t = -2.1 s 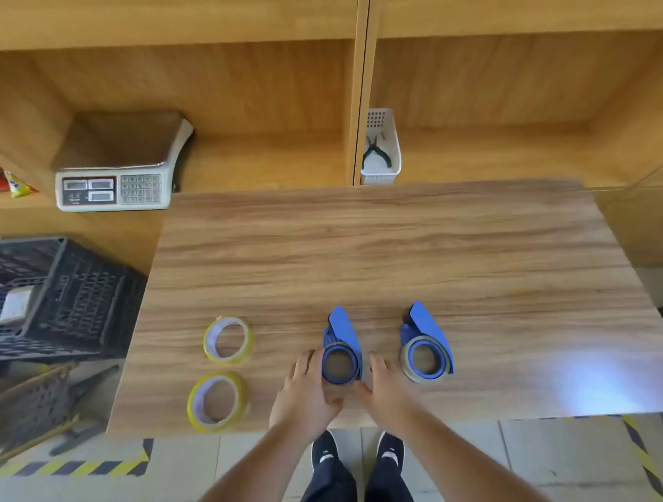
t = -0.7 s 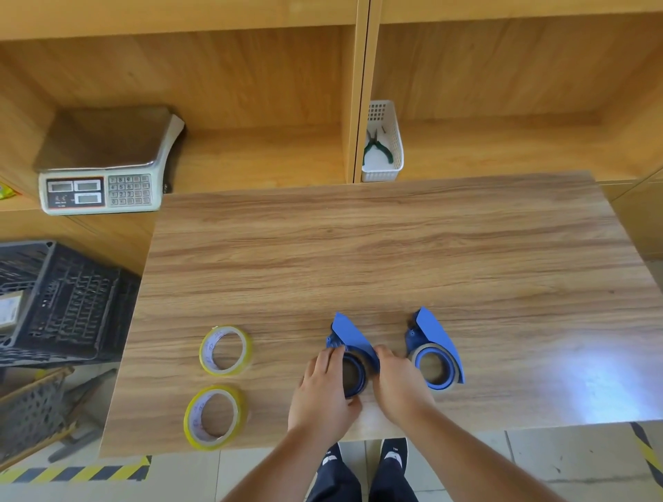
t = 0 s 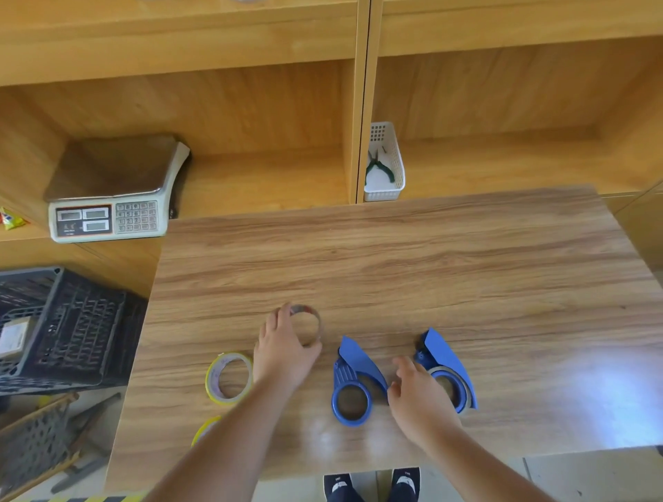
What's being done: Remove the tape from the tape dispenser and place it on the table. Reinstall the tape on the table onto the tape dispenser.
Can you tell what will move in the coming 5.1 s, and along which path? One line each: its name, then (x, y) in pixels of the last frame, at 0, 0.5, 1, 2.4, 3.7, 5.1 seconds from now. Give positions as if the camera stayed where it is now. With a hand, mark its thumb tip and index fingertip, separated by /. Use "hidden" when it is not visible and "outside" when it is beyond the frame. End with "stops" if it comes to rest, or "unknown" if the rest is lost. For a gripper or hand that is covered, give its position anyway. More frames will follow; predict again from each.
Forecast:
thin tape roll with red printed core: (302, 326) (301, 290) stops
clear tape roll with white core: (446, 389) (446, 389) hidden (445, 393) (392, 287) (374, 284)
left hand: (320, 340)/(291, 305) (316, 298)/(287, 270) (330, 320)/(311, 280) (458, 415)/(432, 362) (405, 307)/(378, 259) (339, 328)/(310, 292)
right hand: (402, 382)/(395, 369) (405, 372)/(404, 350) (424, 371)/(419, 348) (494, 394)/(477, 375) (483, 366)/(480, 350) (409, 371)/(412, 348)

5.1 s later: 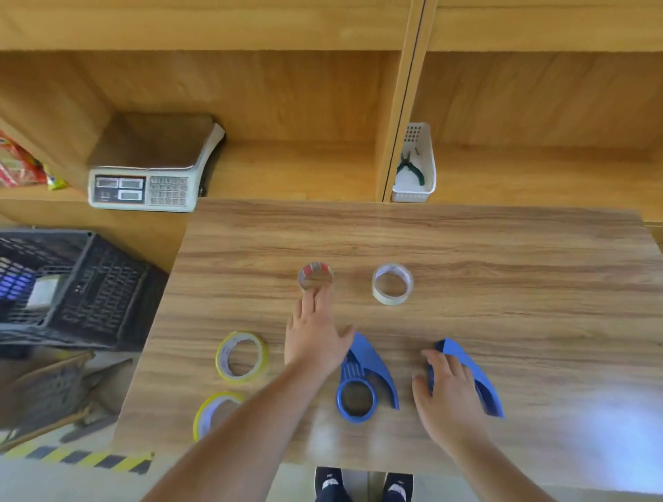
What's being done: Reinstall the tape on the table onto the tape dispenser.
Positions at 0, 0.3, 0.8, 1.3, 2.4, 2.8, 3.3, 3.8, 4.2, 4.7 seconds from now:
yellow tape roll: (241, 356) (241, 356) (245, 356) (260, 354) (359, 400) stops
thick yellow tape roll: (219, 417) (219, 417) (219, 417) (219, 417) (219, 417) (219, 417) (219, 417) (231, 421) (226, 421) (262, 400)
left hand: (353, 322)/(328, 282) (290, 353)/(248, 315) (262, 375)/(210, 339) (271, 382)/(234, 341) (372, 431)/(339, 369) (380, 421)/(336, 376) (376, 424)/(326, 372) (272, 428)/(219, 390) (246, 440)/(194, 395) (277, 431)/(237, 369)
right hand: (419, 376)/(425, 353) (356, 384)/(361, 354) (329, 381)/(338, 352) (345, 383)/(349, 354) (403, 405)/(396, 392) (402, 404)/(395, 389) (400, 404)/(396, 384) (392, 390)/(396, 369) (344, 393)/(347, 365) (338, 389)/(341, 366)

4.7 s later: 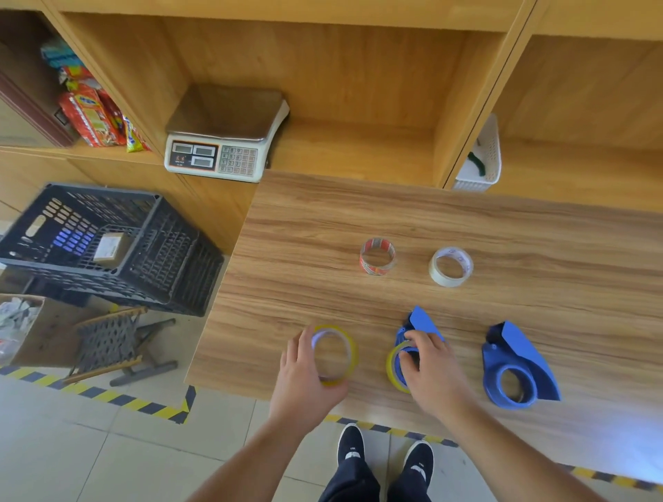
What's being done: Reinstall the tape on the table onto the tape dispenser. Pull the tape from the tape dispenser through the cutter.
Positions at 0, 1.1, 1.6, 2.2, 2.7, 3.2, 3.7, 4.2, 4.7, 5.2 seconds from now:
blue tape dispenser: (414, 344) (414, 344) (414, 344) (414, 344) (414, 344) (414, 344) (417, 349) (414, 350) (436, 351) (488, 345)
yellow tape roll: (409, 366) (409, 366) (409, 366) (409, 366) (409, 366) (409, 366) (411, 368) (407, 369) (422, 367) (470, 366)
thick yellow tape roll: (330, 355) (523, 385) (522, 387) (506, 388) stops
left hand: (348, 382)/(311, 323) (551, 416)/(511, 338) (551, 417)/(518, 345) (528, 414)/(504, 348) (520, 416)/(494, 351) (443, 392)/(415, 342) (402, 356)/(380, 341) (399, 366)/(389, 350) (414, 363)/(410, 339) (453, 349)/(450, 336)
right hand: (406, 351)/(406, 332) (582, 379)/(570, 370) (572, 389)/(562, 374) (562, 388)/(552, 374) (560, 378)/(556, 363) (471, 357)/(471, 341) (436, 358)/(446, 340) (427, 370)/(434, 354) (436, 371)/(447, 334) (486, 369)/(494, 325)

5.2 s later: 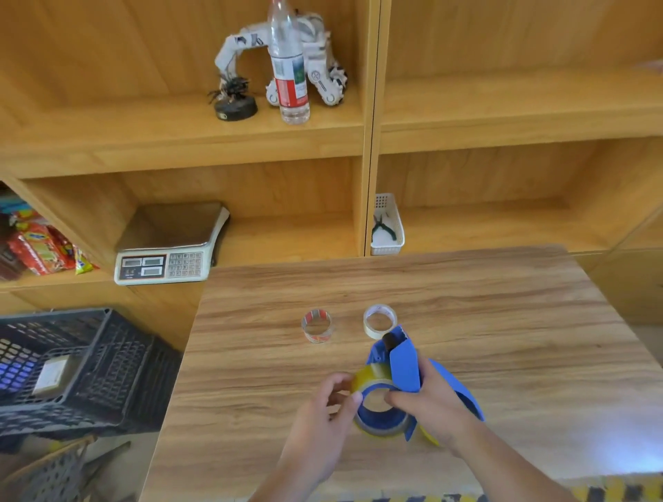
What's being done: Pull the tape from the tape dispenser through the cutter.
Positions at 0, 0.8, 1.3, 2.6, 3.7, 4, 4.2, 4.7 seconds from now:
blue tape dispenser: (390, 381) (434, 391) (438, 442) (418, 454) (423, 489) outside outside outside
yellow tape roll: (379, 402) (428, 429) (443, 495) (423, 495) outside outside outside outside
left hand: (360, 390)/(357, 380) (390, 404)/(401, 384) (405, 457)/(409, 441) (380, 447)/(381, 469) (382, 494)/(381, 500) outside outside (405, 465)/(412, 491)
right hand: (385, 400)/(387, 363) (430, 414)/(421, 380) (442, 465)/(443, 469) (417, 473)/(414, 466) outside outside outside outside

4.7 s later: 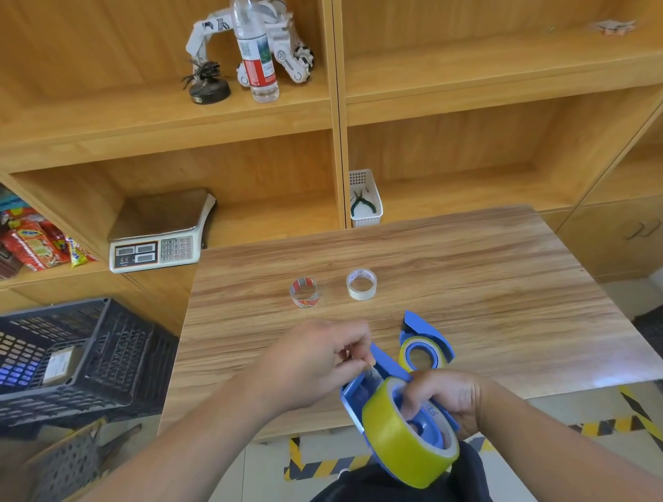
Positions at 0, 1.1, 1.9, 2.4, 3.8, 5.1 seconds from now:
blue tape dispenser: (392, 404) (379, 405) (362, 411) (352, 412) (330, 360) (328, 362)
yellow tape roll: (410, 433) (394, 440) (380, 443) (371, 442) (327, 380) (326, 377)
left hand: (362, 359)/(360, 364) (307, 347)/(285, 336) (325, 346)/(331, 332) (332, 360)/(340, 356) (317, 384)/(319, 384) (320, 372)/(315, 378)
right hand: (405, 421)/(384, 426) (395, 427)/(377, 414) (383, 427)/(328, 394) (372, 426)/(315, 390) (332, 374)/(333, 353) (332, 370)/(343, 350)

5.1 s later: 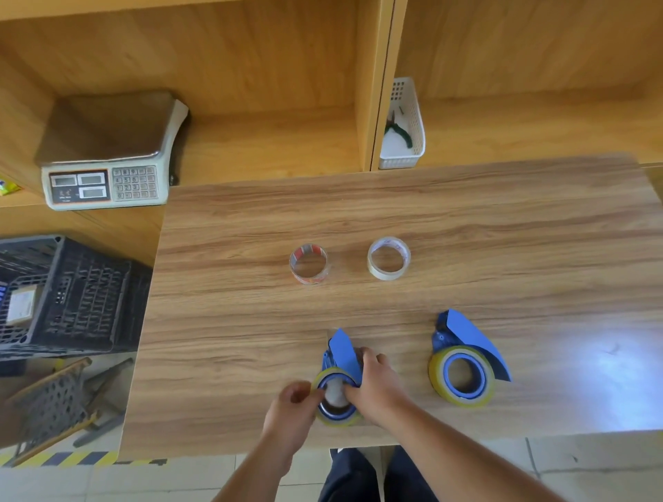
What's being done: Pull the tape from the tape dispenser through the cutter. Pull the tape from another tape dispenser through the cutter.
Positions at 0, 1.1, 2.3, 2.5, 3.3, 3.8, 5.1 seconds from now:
blue tape dispenser: (466, 356) (466, 355) (477, 367) (473, 367) (436, 407) (429, 407) (452, 394)
thick yellow tape roll: (462, 375) (468, 376) (451, 383) (444, 375) (415, 428) (409, 442) (432, 431)
left hand: (329, 391)/(321, 391) (466, 370)/(445, 360) (401, 391)/(410, 368) (428, 427)/(416, 378) (371, 392)/(388, 377) (392, 407)/(392, 380) (412, 425)/(405, 385)
right hand: (344, 383)/(358, 350) (474, 373)/(485, 338) (462, 388)/(460, 374) (451, 393)/(434, 378) (420, 422)/(409, 414) (412, 421)/(415, 398) (440, 424)/(449, 376)

